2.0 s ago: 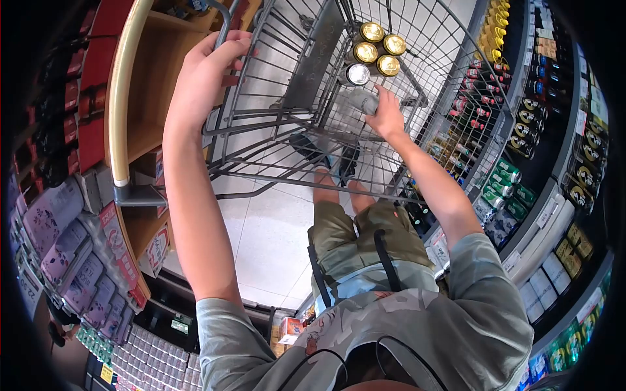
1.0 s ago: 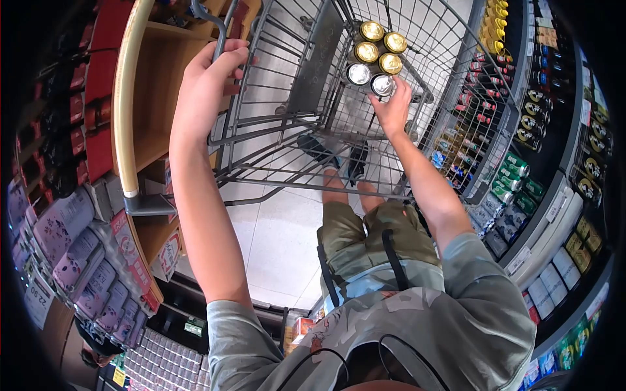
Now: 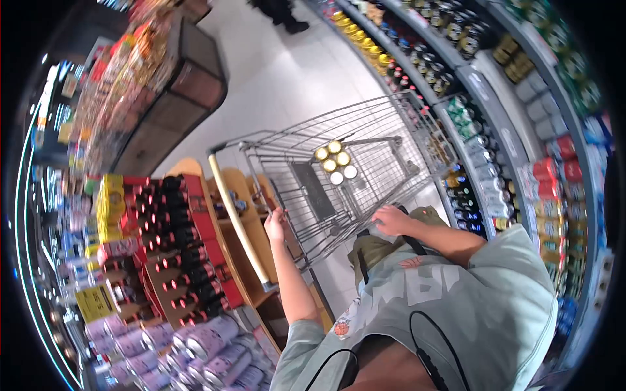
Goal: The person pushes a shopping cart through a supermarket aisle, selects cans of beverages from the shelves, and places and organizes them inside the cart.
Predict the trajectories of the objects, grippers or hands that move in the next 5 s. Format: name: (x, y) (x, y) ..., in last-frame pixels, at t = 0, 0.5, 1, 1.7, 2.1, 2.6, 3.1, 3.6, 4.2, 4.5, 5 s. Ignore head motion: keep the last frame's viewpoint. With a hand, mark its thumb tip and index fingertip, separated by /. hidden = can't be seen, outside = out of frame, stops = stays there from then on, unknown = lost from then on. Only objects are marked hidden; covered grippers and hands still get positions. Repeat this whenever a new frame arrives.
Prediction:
red and white beer can: (544, 170) (544, 170) (544, 170) (544, 170) (543, 172) (535, 170) (532, 172) (530, 172) (534, 171) (531, 166) (516, 147)
left hand: (277, 208)/(282, 208) (286, 237)/(264, 229) (426, 266)/(430, 250) (522, 257)/(526, 248) (565, 190)/(572, 181) (550, 182)/(566, 171) (545, 182)/(554, 171) (542, 178)/(552, 167) (546, 180)/(560, 170) (542, 179)/(555, 164) (534, 170)/(546, 149)
right hand: (380, 225)/(376, 220) (414, 239)/(414, 239) (443, 286)/(435, 285) (484, 293)/(472, 294) (543, 249)/(539, 250) (560, 200)/(573, 182) (550, 196)/(564, 174) (549, 193)/(557, 177) (550, 198)/(559, 178) (551, 201)/(558, 183) (556, 213)/(567, 190)

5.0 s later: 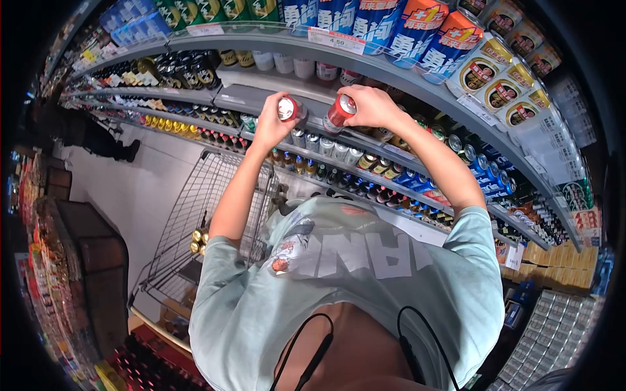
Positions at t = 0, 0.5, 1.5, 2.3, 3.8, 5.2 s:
red and white beer can: (291, 110) (237, 242) (234, 265) (233, 261) (229, 260) (227, 260)
red and white beer can: (338, 113) (298, 191) (229, 245) stops
left hand: (295, 119)/(285, 93) (250, 250)/(222, 235) (234, 269)/(219, 264) (230, 259)/(221, 264) (231, 258)/(221, 262) (233, 270)/(230, 268)
right hand: (350, 123)/(342, 93) (310, 205)/(290, 180) (227, 253)/(216, 241) (231, 254)/(226, 242) (230, 255)/(226, 241) (257, 228)/(258, 233)

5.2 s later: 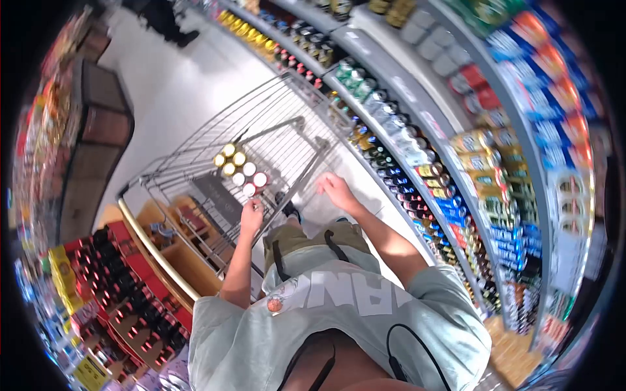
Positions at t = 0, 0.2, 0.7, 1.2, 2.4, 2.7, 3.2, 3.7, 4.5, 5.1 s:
gold can with silver top: (472, 142) (472, 142) (472, 142) (472, 142) (475, 147) (476, 145) (463, 142) (406, 182) (288, 231) (247, 195)
gold can with silver top: (479, 161) (479, 161) (479, 161) (479, 161) (482, 158) (484, 158) (483, 157) (452, 195) (317, 230) (259, 184)
left hand: (262, 206)/(258, 202) (309, 204)/(308, 195) (416, 310)/(415, 305) (459, 255)/(458, 250) (480, 151)/(489, 138) (477, 152)/(486, 139) (462, 153)/(473, 132) (408, 195)/(413, 172) (296, 242)/(277, 220) (248, 200)/(237, 186)
right hand: (322, 179)/(318, 184) (368, 210)/(364, 214) (425, 261)/(420, 260) (459, 216)/(457, 212) (483, 164)/(492, 150) (485, 168)/(491, 151) (485, 170)/(488, 150) (455, 207)/(462, 184) (331, 236)/(311, 215) (265, 188)/(256, 171)

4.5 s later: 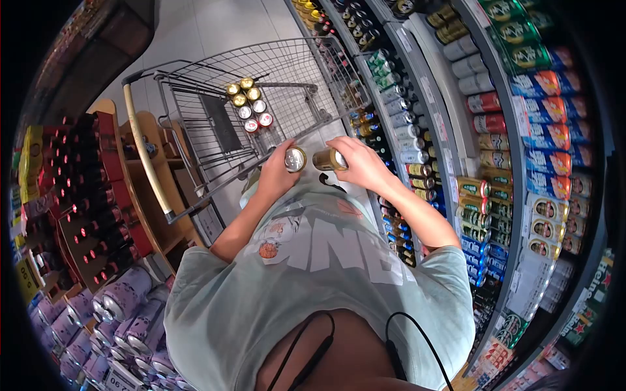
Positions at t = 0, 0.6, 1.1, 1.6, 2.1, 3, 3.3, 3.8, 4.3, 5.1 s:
gold can with silver top: (294, 159) (256, 123) (256, 137) (255, 136) (256, 138) (256, 137) (257, 138) (256, 139) (257, 136) hidden
gold can with silver top: (330, 160) (273, 117) (271, 129) (270, 132) (269, 133) (269, 132) (269, 132) (269, 129) (276, 122) hidden
left hand: (300, 171)/(292, 142) (255, 127)/(251, 110) (253, 143)/(254, 127) (254, 143)/(250, 129) (261, 141)/(249, 132) (265, 140)/(251, 137) (266, 141)/(250, 135) (265, 146)/(248, 136) (260, 151)/(254, 150) (293, 158)/(290, 137)
right hand: (341, 171)/(332, 143) (277, 121)/(274, 104) (273, 136)/(276, 121) (266, 137)/(276, 125) (264, 139)/(276, 127) (266, 141)/(278, 126) (266, 142)/(275, 126) (270, 138)/(279, 120) (303, 126)/(303, 121) (337, 285)/(333, 284)

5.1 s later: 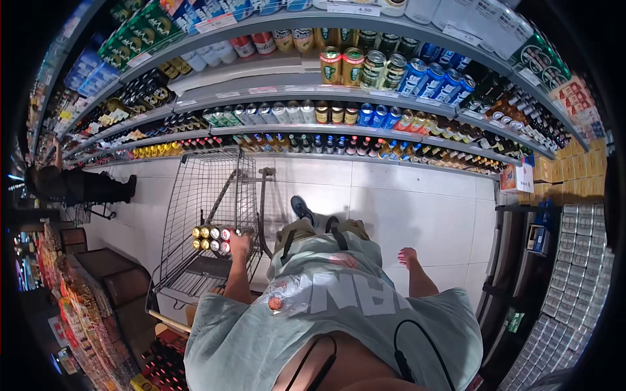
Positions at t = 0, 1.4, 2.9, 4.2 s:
gold can with red rim and green tab: (331, 65) (333, 62) (325, 73) (299, 263)
gold can with red rim and green tab: (352, 67) (352, 67) (345, 73) (300, 230)
left hand: (245, 234)/(232, 228) (334, 68)/(338, 40) (328, 77)/(321, 54) (305, 268)/(281, 263)
right hand: (402, 247)/(399, 250) (350, 57)/(349, 41) (350, 65)/(341, 54) (297, 235)/(280, 232)

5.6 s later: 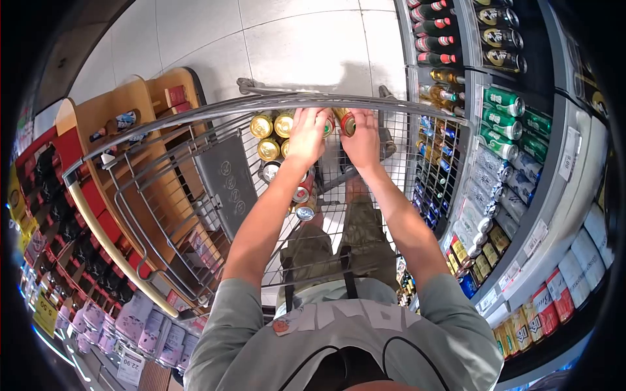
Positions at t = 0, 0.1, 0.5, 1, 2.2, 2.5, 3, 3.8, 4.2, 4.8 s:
gold can with red rim and green tab: (327, 125) (327, 126) (323, 125) (321, 121) (318, 127) (317, 124) (318, 124) (312, 121) stops
left hand: (315, 134)/(328, 112) (316, 135)/(328, 114) (312, 136)/(322, 113) (313, 138)/(319, 110) (315, 142)/(319, 122) (313, 139)/(315, 114) (315, 140)/(317, 112) (335, 296)/(344, 280) (347, 310)/(350, 296) (428, 381)/(435, 381)
right hand: (343, 130)/(350, 108) (342, 128)/(349, 108) (337, 136)/(346, 111) (332, 137)/(346, 113) (329, 137)/(350, 117) (329, 136)/(350, 114) (331, 136)/(353, 114) (345, 227)/(347, 218) (355, 296)/(357, 290) (405, 339)/(402, 338)

